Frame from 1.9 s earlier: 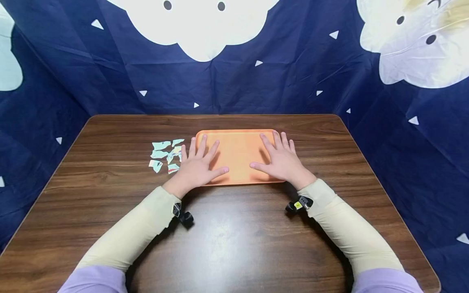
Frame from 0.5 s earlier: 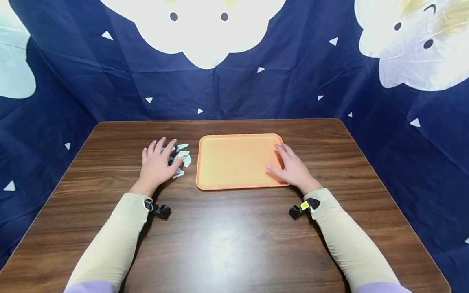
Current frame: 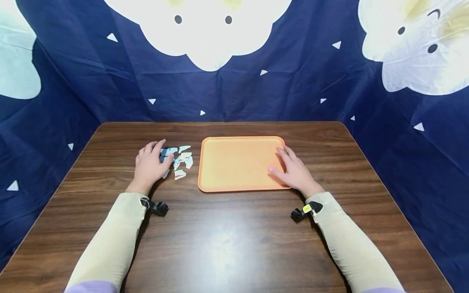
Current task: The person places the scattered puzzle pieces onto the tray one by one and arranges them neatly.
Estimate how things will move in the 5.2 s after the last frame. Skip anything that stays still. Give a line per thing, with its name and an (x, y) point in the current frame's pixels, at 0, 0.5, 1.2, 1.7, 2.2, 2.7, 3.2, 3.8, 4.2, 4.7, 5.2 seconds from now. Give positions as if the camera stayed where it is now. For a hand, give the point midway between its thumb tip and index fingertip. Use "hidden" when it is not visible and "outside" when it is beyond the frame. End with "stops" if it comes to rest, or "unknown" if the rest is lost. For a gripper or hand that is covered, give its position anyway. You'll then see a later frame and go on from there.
long pale multicolored puzzle piece: (182, 158) (182, 158) (182, 158) (182, 158) (182, 157) (183, 156) (188, 152) (205, 148) (213, 149) (219, 148) (221, 150)
left hand: (161, 147) (161, 150) (162, 152) (163, 151) (172, 159) (172, 158) (178, 153) (196, 150) (204, 150) (209, 150) (211, 150)

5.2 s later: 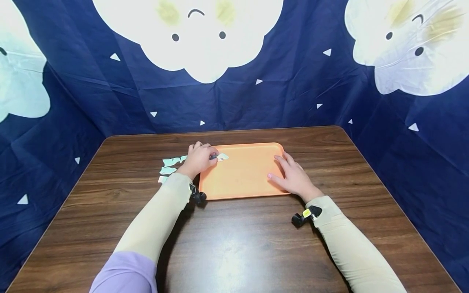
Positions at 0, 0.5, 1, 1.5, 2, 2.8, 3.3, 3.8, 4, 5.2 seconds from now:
mint puzzle piece with dark dot: (171, 162) (171, 162) (171, 162) hidden hidden (170, 161) (171, 162) (171, 161) (172, 161) (187, 157)
left hand: (211, 158) (211, 160) (202, 158) (184, 162) (170, 163) (162, 161) (164, 160) (164, 161) (163, 161) (180, 158)

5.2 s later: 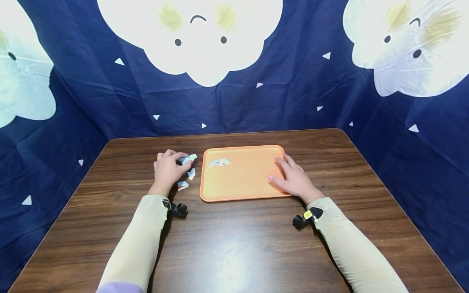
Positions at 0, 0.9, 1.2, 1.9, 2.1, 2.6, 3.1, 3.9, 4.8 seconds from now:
mint puzzle piece with dark dot: (188, 159) (211, 153) (220, 154) (234, 157) (236, 159) stops
left hand: (182, 160) (206, 154) (215, 154) (230, 158) (232, 159) (233, 160) (235, 161) (208, 159) (181, 167)

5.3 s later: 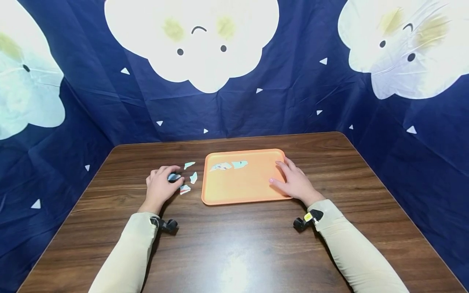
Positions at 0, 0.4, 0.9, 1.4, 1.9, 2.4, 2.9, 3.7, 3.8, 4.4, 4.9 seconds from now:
plain mint puzzle piece: (174, 177) (174, 177) (174, 177) (172, 177) (172, 177) (172, 176) (172, 174) (172, 171) (172, 171) (174, 169) (188, 164)
left hand: (174, 173) (166, 175) (163, 178) (163, 177) (164, 175) (164, 175) (166, 171) (163, 171) (163, 172) (164, 169) (179, 163)

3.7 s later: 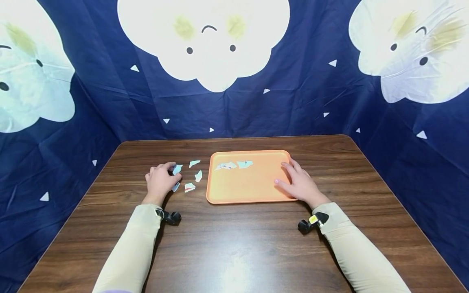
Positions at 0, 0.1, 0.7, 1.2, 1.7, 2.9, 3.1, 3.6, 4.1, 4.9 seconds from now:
plain mint puzzle piece: (177, 169) (177, 169) (180, 167) (193, 162) (209, 158) (248, 159) (252, 161) (260, 164) (262, 163) (264, 163)
left hand: (169, 169) (168, 169) (170, 166) (184, 161) (202, 158) (240, 157) (245, 159) (252, 162) stops

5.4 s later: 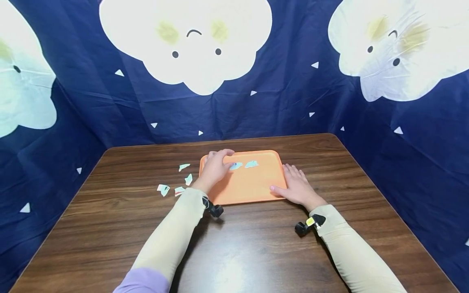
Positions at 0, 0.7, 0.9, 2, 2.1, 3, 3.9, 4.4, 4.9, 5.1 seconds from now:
mint and white puzzle piece with black stripe: (163, 189) (163, 189) (163, 189) (163, 189) (164, 189) (164, 189) (173, 178) (186, 172) (200, 169) (208, 168)
left hand: (227, 159) (193, 165) (185, 169) (156, 187) (156, 187) (156, 188) (165, 177) (179, 171) (194, 167) (200, 166)

